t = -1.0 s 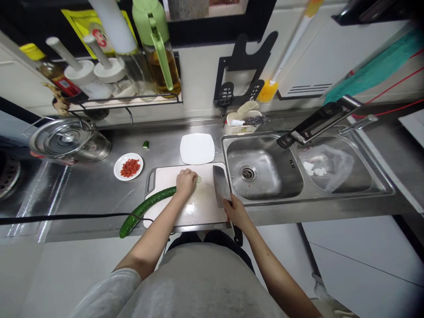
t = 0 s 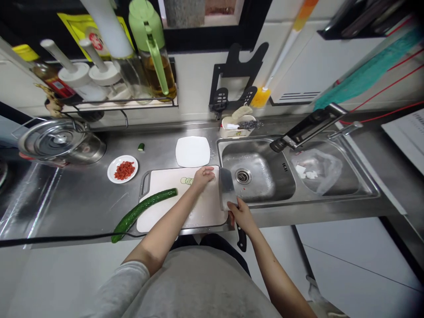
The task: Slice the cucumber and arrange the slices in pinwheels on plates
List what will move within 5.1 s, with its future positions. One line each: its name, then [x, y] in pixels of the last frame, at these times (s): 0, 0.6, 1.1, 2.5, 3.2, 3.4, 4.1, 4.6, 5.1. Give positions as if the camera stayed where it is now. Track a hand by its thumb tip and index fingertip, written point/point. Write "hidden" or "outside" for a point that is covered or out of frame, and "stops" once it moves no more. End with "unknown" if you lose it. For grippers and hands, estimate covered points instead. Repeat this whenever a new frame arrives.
cleaver with black handle: [229, 193] [238, 193] [208, 195] [178, 204] [177, 197] [177, 196] [194, 198] [200, 201] [205, 202]
thin cucumber slice: hidden hidden hidden hidden hidden hidden [182, 190] [185, 196] [191, 198]
left hand: [216, 174]/[215, 168] [218, 169]/[219, 169] [171, 188]/[174, 184] [170, 196]/[175, 192] [170, 196]/[175, 192] [170, 196]/[175, 192] [167, 177]/[172, 175] [188, 200]/[190, 187] [195, 198]/[195, 196]
right hand: [228, 202]/[230, 204] [237, 202]/[239, 204] [212, 207]/[211, 207] [182, 217]/[182, 214] [179, 212]/[179, 206] [180, 212]/[179, 206] [208, 206]/[203, 194] [215, 208]/[207, 195] [221, 205]/[212, 195]

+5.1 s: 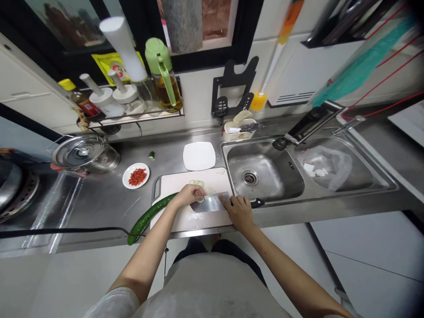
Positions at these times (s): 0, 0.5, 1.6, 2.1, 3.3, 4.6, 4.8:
cleaver with black handle: [214, 202] [233, 198] [188, 194] [187, 197] [186, 197] [205, 197] [209, 196]
thin cucumber slice: [200, 198] [224, 170] stops
left hand: [204, 198]/[204, 197] [223, 170]/[226, 170] [179, 198]/[184, 193] [179, 198]/[184, 193] [179, 197]/[184, 193] [173, 180]/[176, 175] [192, 189]/[194, 183]
right hand: [230, 204]/[220, 195] [250, 203]/[243, 192] [192, 204]/[193, 204] [191, 209]/[191, 209] [189, 210]/[189, 209] [217, 202]/[214, 192] [222, 201]/[217, 190]

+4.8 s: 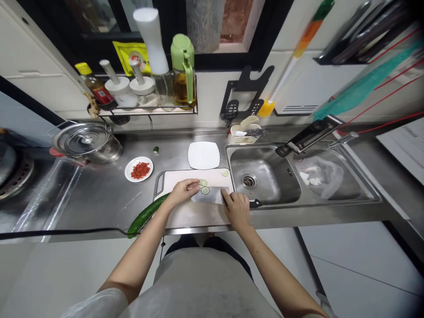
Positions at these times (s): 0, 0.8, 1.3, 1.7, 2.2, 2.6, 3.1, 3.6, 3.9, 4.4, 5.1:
cleaver with black handle: [214, 195] [223, 206] [223, 204] [220, 198] [196, 193] [191, 192] [191, 196] [191, 197] [190, 197] [190, 195] [189, 192]
thin cucumber slice: [205, 190] [206, 183] [203, 181] [195, 180] stops
left hand: [199, 187]/[200, 181] [206, 182]/[208, 183] [206, 180]/[206, 181] [180, 185]/[182, 184] [184, 196]/[189, 192] stops
right hand: [227, 201]/[222, 190] [238, 210]/[233, 200] [238, 208]/[234, 198] [226, 204]/[223, 201] [199, 201]/[199, 201] [195, 202]/[195, 201] [195, 208]/[195, 207] [195, 211]/[194, 210] [194, 210]/[193, 208] [193, 207]/[192, 206] [191, 204]/[190, 202]

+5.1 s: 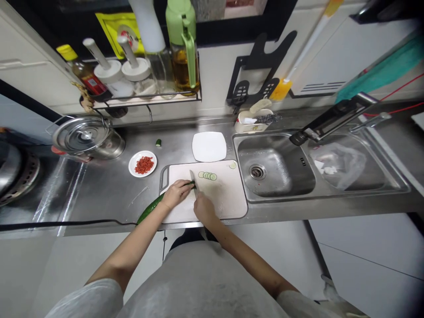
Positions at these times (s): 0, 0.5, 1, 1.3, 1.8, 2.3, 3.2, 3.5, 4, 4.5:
cleaver with black handle: [195, 186] [216, 188] [230, 196] [233, 200] [233, 199] [231, 195] [197, 185] [197, 187] stops
thin cucumber slice: hidden [209, 182] [217, 192] [215, 181] [211, 176] [207, 175] [202, 175] stops
left hand: [190, 189]/[194, 186] [187, 170]/[189, 167] [215, 189]/[217, 189] [213, 180]/[216, 181] [214, 176]/[216, 177] [207, 174]/[209, 174] [189, 190]/[193, 185] stops
right hand: [198, 199]/[197, 196] [229, 195]/[224, 184] [240, 202]/[233, 190] [245, 206]/[239, 194] [247, 206]/[241, 194] [248, 205]/[242, 194] [203, 197]/[202, 195] [202, 199]/[202, 194] [204, 205]/[203, 203] [201, 203]/[200, 200]

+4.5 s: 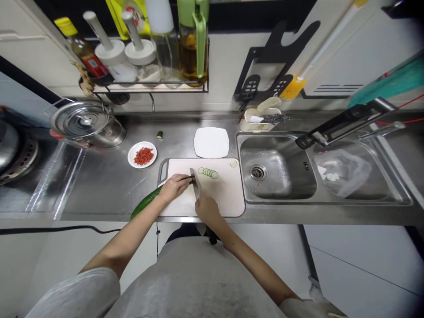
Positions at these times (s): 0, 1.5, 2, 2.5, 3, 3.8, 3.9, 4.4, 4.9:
cleaver with black handle: [195, 185] [204, 184] [217, 194] [223, 202] [226, 200] [207, 182] [202, 182] [195, 180] [196, 181]
thin cucumber slice: hidden [201, 180] [208, 188] [215, 177] [214, 174] [201, 171] stops
left hand: [188, 184]/[193, 179] [180, 168]/[182, 163] [210, 189]/[210, 187] [217, 177]/[219, 177] [220, 174]/[219, 176] [189, 185]/[193, 180] stops
right hand: [199, 199]/[198, 196] [217, 193]/[213, 184] [228, 198]/[220, 188] [241, 206]/[234, 196] [244, 206]/[237, 196] [210, 193]/[210, 194] [206, 192]/[205, 190] [200, 193]/[199, 185] [200, 195]/[199, 188]

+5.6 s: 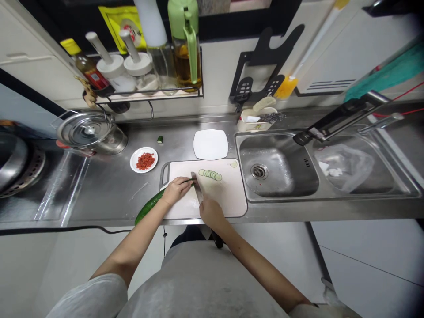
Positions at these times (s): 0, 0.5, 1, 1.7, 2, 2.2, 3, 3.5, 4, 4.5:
cleaver with black handle: [197, 188] [197, 187] [195, 184] [193, 179] [199, 182] [207, 183] [227, 201] [233, 202] [234, 201] [229, 193]
thin cucumber slice: hidden hidden hidden hidden hidden [203, 180] [217, 186] [221, 179] stops
left hand: [190, 186]/[194, 183] [190, 186]/[194, 183] [190, 186]/[194, 183] [190, 186]/[194, 183] [190, 184]/[193, 181] [179, 171]/[181, 166] [215, 184]/[218, 184] [220, 177]/[222, 178] [208, 173]/[209, 172] [176, 195]/[177, 182]
right hand: [202, 203]/[201, 198] [201, 201]/[199, 197] [199, 199]/[198, 196] [198, 194]/[197, 191] [206, 193]/[204, 190] [222, 192]/[217, 185] [241, 205]/[237, 193] [250, 210]/[245, 197] [251, 210]/[245, 197] [244, 202]/[240, 191]

